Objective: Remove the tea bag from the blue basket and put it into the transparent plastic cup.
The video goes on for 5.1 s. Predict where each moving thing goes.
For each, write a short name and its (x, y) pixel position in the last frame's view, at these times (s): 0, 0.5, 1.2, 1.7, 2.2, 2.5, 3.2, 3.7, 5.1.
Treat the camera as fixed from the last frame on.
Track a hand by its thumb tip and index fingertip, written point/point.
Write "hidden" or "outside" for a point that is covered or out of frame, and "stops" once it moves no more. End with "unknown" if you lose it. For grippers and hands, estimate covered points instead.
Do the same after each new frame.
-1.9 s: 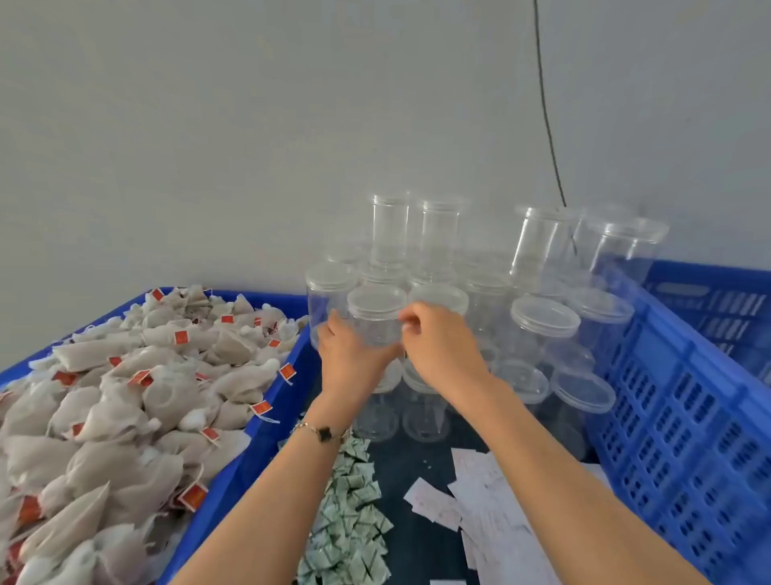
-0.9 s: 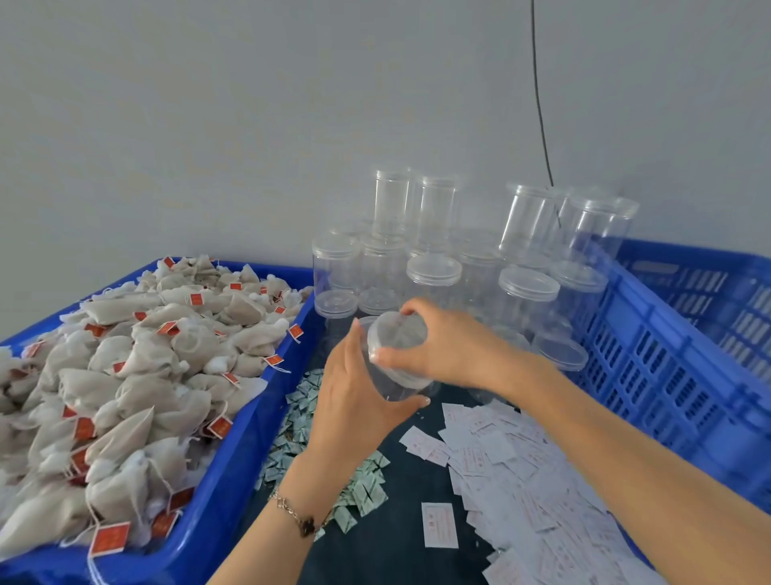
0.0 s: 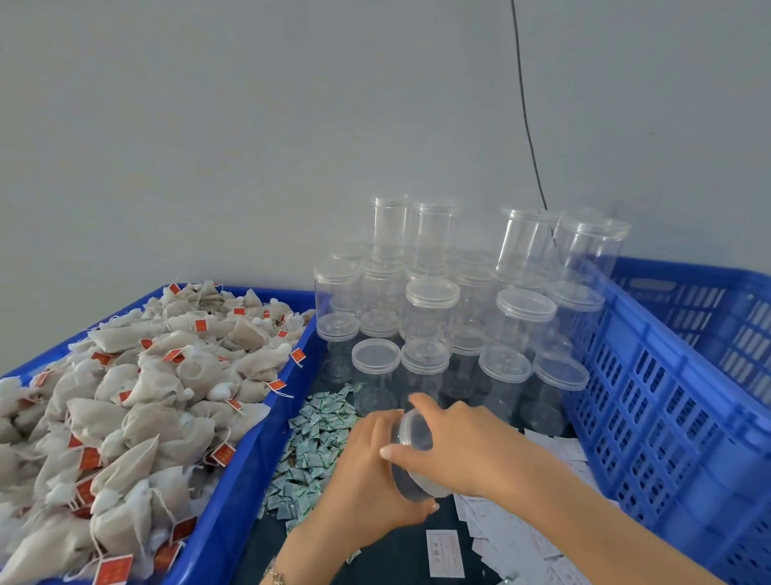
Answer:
clear plastic cup: (408, 466) (355, 430) (297, 464) (291, 466) (299, 458) (294, 454) (291, 457) (296, 469) (305, 466)
clear round lid: (420, 446) (409, 446) (398, 445) stops
white tea bag with red tag: hidden hidden hidden (239, 397) (273, 366) (296, 479) (294, 479) (297, 492) hidden
white tea bag with red tag: hidden hidden hidden hidden (237, 363) (237, 363) (270, 429) (290, 484) (304, 489)
white tea bag with red tag: (245, 419) (245, 419) (245, 419) (245, 419) (245, 419) (245, 419) (245, 419) (237, 411) (263, 394)
left hand: (438, 504)/(415, 417) (395, 463)/(345, 405) (343, 471)/(280, 439) (330, 485)/(282, 438) (343, 472)/(277, 432) (346, 473)/(277, 428) (343, 470)/(269, 427) (341, 492)/(270, 439) (353, 486)/(285, 430)
right hand: (381, 461)/(389, 391) (425, 456)/(461, 428) (250, 389)/(238, 390) (220, 377)/(238, 404) (268, 337)/(266, 340) (245, 367)/(239, 363) (254, 398)/(256, 393) (223, 382)/(223, 395) (255, 369)/(252, 366)

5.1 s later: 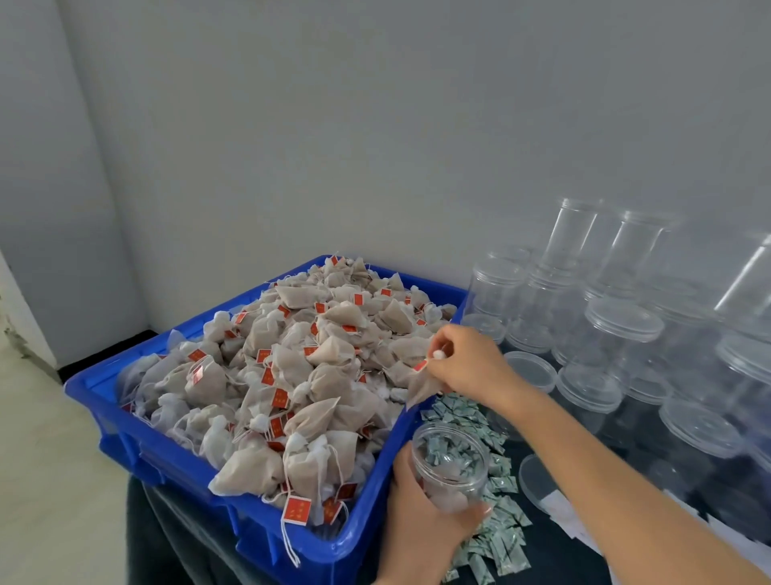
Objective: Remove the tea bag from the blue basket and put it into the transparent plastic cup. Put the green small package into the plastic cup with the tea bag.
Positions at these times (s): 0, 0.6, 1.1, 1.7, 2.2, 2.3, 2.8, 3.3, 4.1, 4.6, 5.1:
clear plastic cup: (449, 468) (453, 463) (452, 461) (456, 464) (466, 490) (468, 492) (496, 505) (599, 542) outside stops
white tea bag with red tag: (423, 384) (450, 466) (445, 466) (455, 478) (453, 495) (455, 497) hidden hidden hidden hidden hidden
white tea bag with red tag: (410, 349) (410, 349) (412, 348) (470, 424) (490, 483) (492, 484) (513, 506) (639, 546) outside outside outside
small green packet: hidden hidden hidden hidden hidden hidden (518, 504) (613, 555) outside outside outside
white paper label: hidden hidden hidden hidden hidden hidden hidden hidden outside (654, 557) (631, 582)
left hand: (499, 509)/(433, 424) (498, 498)/(421, 422) (493, 507)/(421, 428) (504, 503)/(429, 425) (514, 544)/(444, 450) (515, 547)/(446, 453) (549, 564)/(467, 454) outside/(575, 496) outside/(615, 552) outside/(614, 554) outside/(612, 555)
right hand: (423, 358)/(424, 354) (446, 335)/(438, 321) (429, 339)/(426, 329) (465, 396)/(460, 387) (500, 510)/(492, 508) (502, 502)/(496, 505) (521, 493)/(513, 496) (681, 503)/(661, 491) (662, 563)/(651, 547) outside/(673, 570) outside/(731, 548)

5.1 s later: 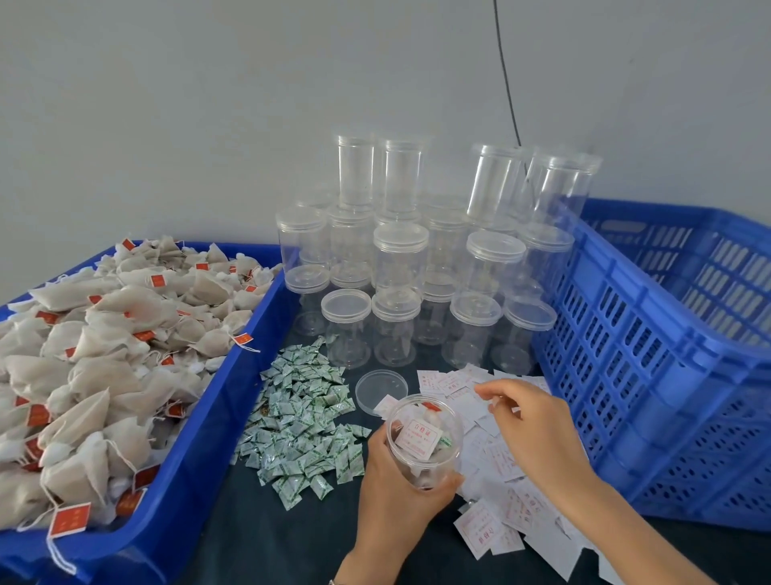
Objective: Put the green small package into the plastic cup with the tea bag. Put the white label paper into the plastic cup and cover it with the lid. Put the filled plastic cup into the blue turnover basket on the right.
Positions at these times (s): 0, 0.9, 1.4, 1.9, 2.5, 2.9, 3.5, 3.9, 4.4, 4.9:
clear plastic cup: (424, 443) (752, 161) (655, 341) hidden hidden hidden hidden hidden hidden hidden
clear plastic cup: (558, 192) (558, 192) (558, 192) (558, 192) (560, 184) (579, 175) (403, 342) (371, 440) (420, 443) (345, 423)
clear round lid: (565, 160) (565, 160) (565, 160) (565, 160) (581, 148) (595, 139) (401, 302) (358, 405) (374, 386) (348, 398)
white tea bag with red tag: (431, 432) (751, 180) hidden hidden hidden hidden hidden hidden hidden hidden
left hand: (468, 485)/(406, 426) outside/(759, 81) (646, 339)/(629, 336) (602, 251)/(580, 248) (588, 164)/(575, 143) (611, 177)/(586, 125) (450, 309)/(393, 299) (354, 443)/(403, 371) (394, 366)/(353, 353) (366, 461)/(320, 383)
right hand: (495, 399)/(470, 385) outside (675, 356)/(671, 369) (580, 295)/(569, 290) (597, 199)/(573, 187) (600, 189)/(581, 170) (355, 378)/(373, 324) (335, 471)/(357, 382) (397, 493)/(416, 425) (334, 485)/(345, 391)

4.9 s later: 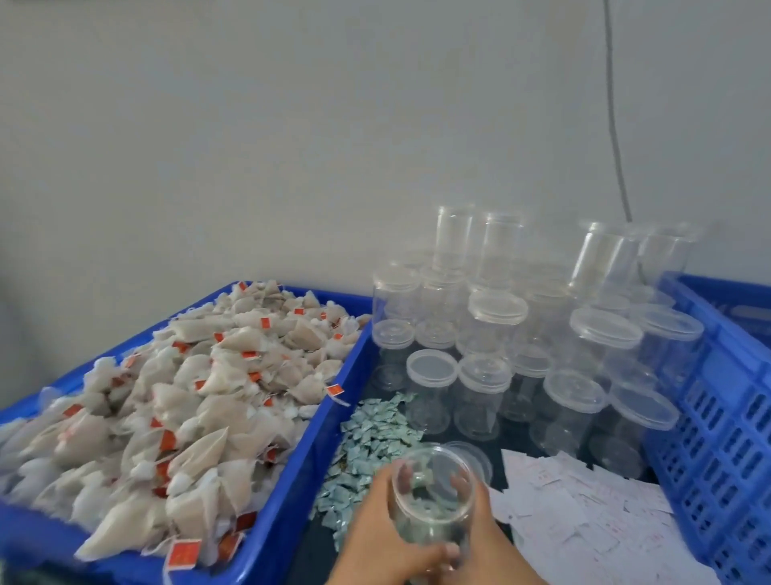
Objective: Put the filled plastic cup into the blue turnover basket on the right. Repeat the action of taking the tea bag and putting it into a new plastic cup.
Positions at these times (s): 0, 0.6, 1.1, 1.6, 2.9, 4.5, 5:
clear plastic cup: (431, 503) (351, 483) (351, 474) (352, 478) (352, 478) hidden hidden
white tea bag with red tag: (310, 388) (307, 389) (333, 383) (352, 501) (352, 503) hidden hidden
white tea bag with red tag: hidden hidden hidden (307, 386) (307, 356) hidden hidden
left hand: (455, 555)/(411, 454) (388, 521)/(328, 440) (393, 517)/(336, 444) (397, 524)/(339, 449) (392, 505)/(336, 435) unknown
right hand: (418, 576)/(434, 467) (325, 394)/(329, 394) (347, 309)/(337, 320) (329, 359)/(316, 356) (321, 350)/(322, 356) unknown

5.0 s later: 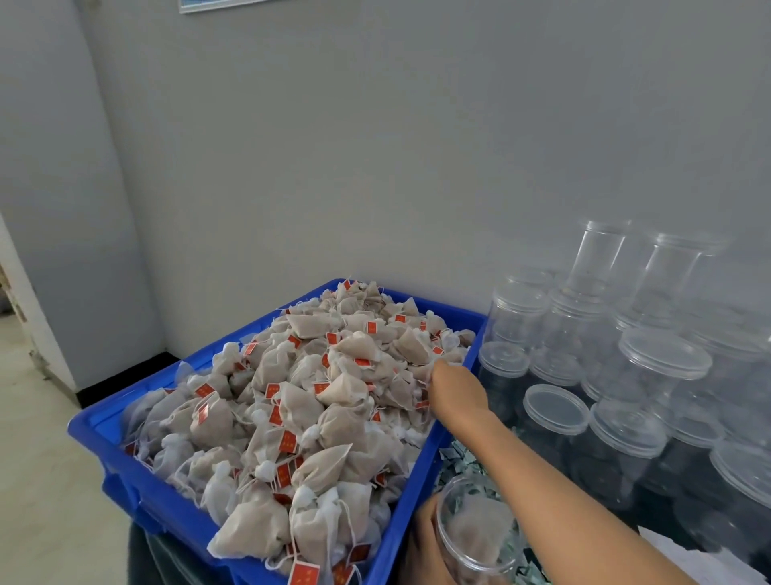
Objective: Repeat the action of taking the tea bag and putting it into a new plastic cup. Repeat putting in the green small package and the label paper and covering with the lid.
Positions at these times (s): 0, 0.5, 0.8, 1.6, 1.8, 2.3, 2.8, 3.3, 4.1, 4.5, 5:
clear plastic cup: hidden hidden (479, 532) (479, 533) (478, 534) (478, 534) (477, 533) (483, 553) (481, 548) outside outside
white tea bag with red tag: hidden hidden (482, 527) (471, 541) (464, 539) (463, 539) hidden hidden hidden hidden hidden
white tea bag with red tag: hidden (422, 375) (409, 386) (488, 519) (489, 522) (489, 521) hidden hidden hidden hidden hidden
white tea bag with red tag: hidden hidden hidden hidden (390, 388) (435, 392) (480, 524) (488, 541) (478, 542) outside outside
small green packet: hidden hidden hidden hidden hidden hidden hidden hidden (486, 529) outside outside

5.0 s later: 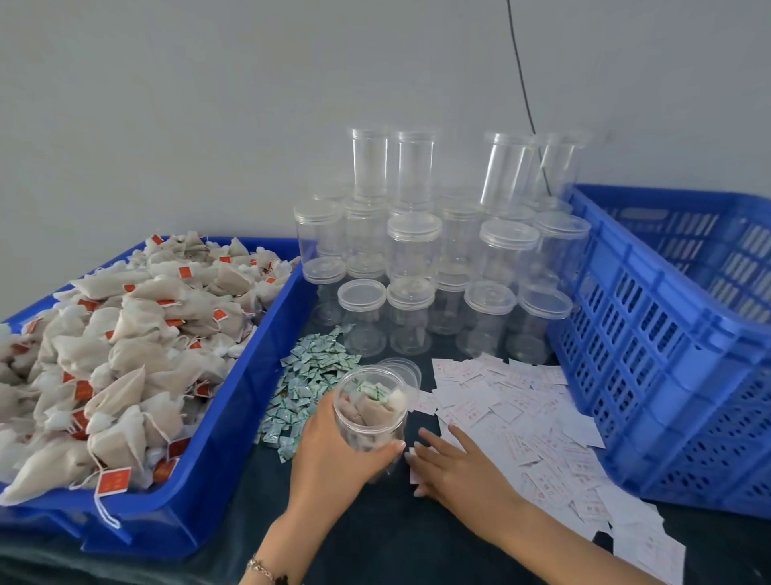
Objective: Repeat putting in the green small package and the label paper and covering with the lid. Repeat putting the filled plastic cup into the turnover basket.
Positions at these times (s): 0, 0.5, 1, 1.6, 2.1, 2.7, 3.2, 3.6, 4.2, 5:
clear plastic cup: (371, 414) (370, 414) (456, 380) outside (634, 301) (616, 274) hidden hidden hidden hidden
clear plastic cup: (508, 171) (508, 171) (508, 171) (508, 171) (508, 171) (508, 171) (508, 171) (511, 154) (435, 318) (365, 474)
clear round lid: (513, 139) (513, 139) (513, 139) (513, 139) (513, 139) (513, 139) (513, 139) (516, 124) (460, 305) (360, 412)
white tea bag with red tag: (371, 410) (373, 412) (454, 377) outside (634, 302) hidden hidden hidden hidden hidden
small green packet: (375, 392) (373, 395) (467, 355) outside hidden hidden hidden hidden hidden hidden
white paper label: (418, 472) (418, 392) (481, 361) hidden hidden hidden hidden hidden hidden hidden
left hand: (402, 448)/(347, 378) (404, 454)/(357, 381) (492, 437)/(452, 344) outside/(746, 159) (632, 277)/(622, 263) (632, 263)/(616, 263) (539, 123)/(475, 106) (535, 145)/(478, 124) (472, 340)/(416, 280) (390, 484)/(362, 413)
right hand: (421, 529)/(417, 487) (424, 384)/(409, 374) (485, 346)/(468, 334) outside (640, 285)/(640, 295) (606, 279)/(604, 288) (550, 179)/(546, 175) (537, 175)/(529, 166) (380, 268)/(416, 289) (377, 444)/(326, 391)

